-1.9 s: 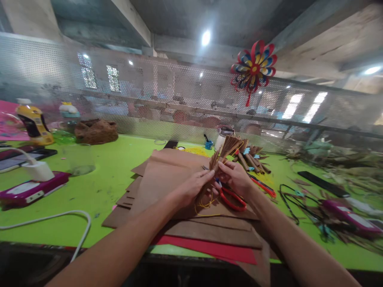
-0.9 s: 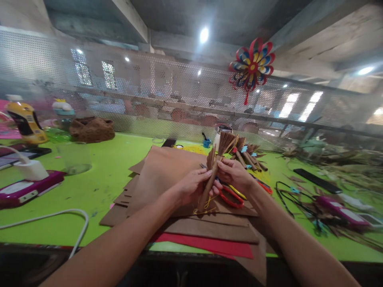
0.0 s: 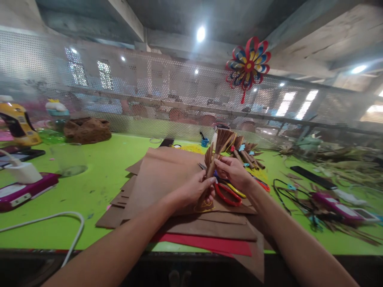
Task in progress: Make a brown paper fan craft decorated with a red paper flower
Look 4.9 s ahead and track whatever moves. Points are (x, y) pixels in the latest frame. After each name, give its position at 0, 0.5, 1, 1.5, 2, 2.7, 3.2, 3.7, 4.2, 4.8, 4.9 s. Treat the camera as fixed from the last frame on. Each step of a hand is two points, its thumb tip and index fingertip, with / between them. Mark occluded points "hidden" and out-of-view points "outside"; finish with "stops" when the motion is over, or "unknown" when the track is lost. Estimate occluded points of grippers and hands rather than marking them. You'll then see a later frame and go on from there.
folded brown paper fan with yellow string: (211, 169) (194, 152) (181, 154) (182, 153) (183, 154) (188, 157) (188, 156) (194, 160) (200, 160) stops
small pleated brown paper piece: hidden hidden hidden hidden hidden hidden hidden (206, 167) (207, 161) (209, 158) (208, 158)
left hand: (217, 179)/(215, 180) (201, 161)/(198, 162) (187, 154)/(186, 154) (189, 155)/(187, 156) (189, 158)/(187, 158) (193, 161)/(191, 164) (193, 162)/(192, 165) (200, 165)/(201, 167) (205, 173)/(207, 170) stops
right hand: (216, 162)/(217, 168) (206, 170)/(207, 177) (216, 161)/(217, 168) (221, 157)/(224, 164) (218, 155)/(221, 161) (214, 152)/(216, 150) unknown

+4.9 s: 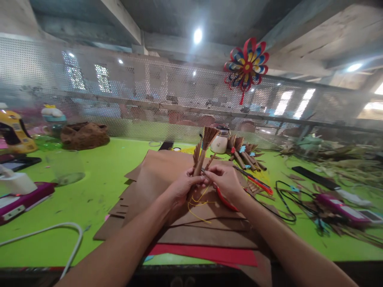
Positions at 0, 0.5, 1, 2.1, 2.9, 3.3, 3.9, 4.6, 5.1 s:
folded brown paper fan with yellow string: (199, 163) (195, 160) (201, 165) (188, 153) (188, 155) (195, 155) stops
small pleated brown paper piece: (210, 163) (213, 167) (214, 167) (203, 157) (206, 160) (218, 172) stops
blue hot glue gun: hidden hidden hidden (216, 177) (223, 170) (239, 161) (233, 169) stops
left hand: (207, 179)/(206, 175) (206, 180)/(203, 177) (208, 179)/(208, 181) (198, 168)/(199, 172) (200, 170)/(202, 174) (205, 181)/(204, 184) (205, 186)/(205, 189) stops
right hand: (204, 172)/(204, 176) (208, 166)/(210, 174) (214, 164)/(214, 173) (214, 184)/(222, 184) (225, 178)/(223, 172) (242, 164)/(234, 169) (233, 177)/(226, 180) (231, 178)/(229, 185) (231, 177)/(230, 184)

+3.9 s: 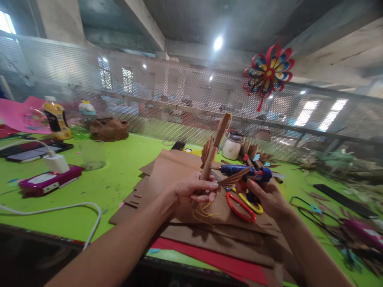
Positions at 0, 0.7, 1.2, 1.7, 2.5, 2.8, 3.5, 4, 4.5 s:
folded brown paper fan with yellow string: (210, 159) (210, 158) (209, 157) (209, 157) (193, 150) (198, 153) (204, 157) (208, 159) (215, 169)
small pleated brown paper piece: (233, 178) (233, 177) (233, 177) (233, 175) (212, 154) (217, 160) (229, 163) (233, 162) (232, 165)
blue hot glue gun: (247, 175) (246, 175) (247, 175) (244, 170) (236, 163) (233, 163) (221, 165) (221, 165) hidden
left hand: (216, 187)/(216, 190) (216, 186)/(217, 190) (217, 186)/(218, 192) (217, 185)/(218, 190) (206, 165)/(208, 168) (210, 170)/(210, 174) (216, 175)/(218, 179) (220, 179)/(222, 181) (223, 192)/(226, 193)
right hand: (246, 183)/(238, 185) (245, 183)/(241, 191) (245, 183)/(242, 190) (242, 178)/(241, 182) (231, 171)/(234, 169) unknown

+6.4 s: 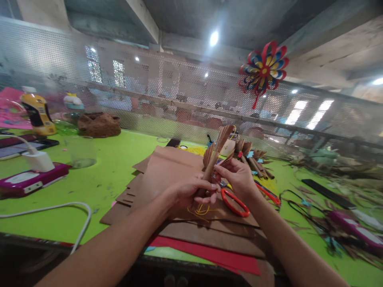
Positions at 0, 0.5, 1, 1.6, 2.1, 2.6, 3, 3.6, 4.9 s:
folded brown paper fan with yellow string: (211, 166) (210, 166) (209, 166) (208, 166) (207, 164) (207, 164) (208, 164) (210, 167) (198, 156)
small pleated brown paper piece: (226, 162) (227, 163) (226, 162) (224, 163) (218, 159) (218, 161) (219, 163) (221, 165) (206, 150)
left hand: (216, 188)/(220, 193) (217, 188)/(218, 191) (216, 189)/(219, 188) (216, 188)/(218, 189) (217, 186)/(217, 187) (215, 186)/(216, 189) (215, 188)/(217, 192) (215, 192)/(218, 195) (201, 170)/(207, 174)
right hand: (217, 168)/(217, 168) (216, 169)/(217, 170) (215, 169)/(216, 171) (215, 169)/(217, 170) (212, 174)/(214, 176) (210, 174)/(212, 176) (210, 175)/(211, 177) (213, 179)/(211, 175) (218, 165)/(210, 174)

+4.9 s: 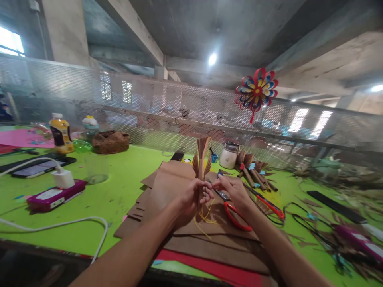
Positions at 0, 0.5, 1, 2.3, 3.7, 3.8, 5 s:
folded brown paper fan with yellow string: (202, 171) (212, 178) (220, 182) (219, 187) (224, 184) (224, 185) (206, 169)
small pleated brown paper piece: (208, 165) (218, 175) hidden hidden hidden hidden (211, 159)
left hand: (205, 185)/(210, 188) (212, 192)/(217, 200) (217, 193)/(220, 196) (211, 176)/(215, 181) (218, 189)/(219, 196) (222, 195)/(224, 201) (212, 179)/(214, 182)
right hand: (220, 179)/(213, 188) (222, 176)/(218, 171) (227, 176)/(223, 172) (225, 179)/(224, 170) (227, 175)/(229, 169) (228, 174)/(228, 168) (204, 191)/(202, 197)

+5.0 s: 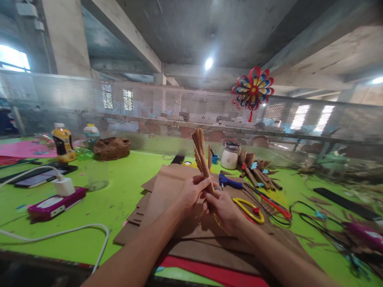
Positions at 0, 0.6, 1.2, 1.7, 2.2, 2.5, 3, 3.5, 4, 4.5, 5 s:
folded brown paper fan with yellow string: (205, 169) (206, 170) (207, 172) (206, 173) (196, 169) (196, 172) (202, 174) (207, 173) stops
small pleated brown paper piece: (210, 159) (213, 160) (214, 160) (212, 163) (202, 159) (202, 163) (209, 165) (215, 168) stops
left hand: (211, 180)/(214, 183) (210, 180)/(215, 179) (211, 180)/(216, 180) (209, 180)/(211, 181) (198, 173)/(201, 175) (199, 174)/(199, 178) (204, 178)/(203, 181) (207, 179)/(207, 181) stops
right hand: (204, 192)/(203, 199) (208, 190)/(198, 203) (207, 190)/(199, 202) (201, 198)/(197, 203) (214, 264)/(212, 267) (219, 210)/(222, 217) (216, 185)/(219, 196) (220, 182)/(223, 189) (214, 189)/(216, 188) (216, 184)/(219, 187) (216, 185)/(218, 188)

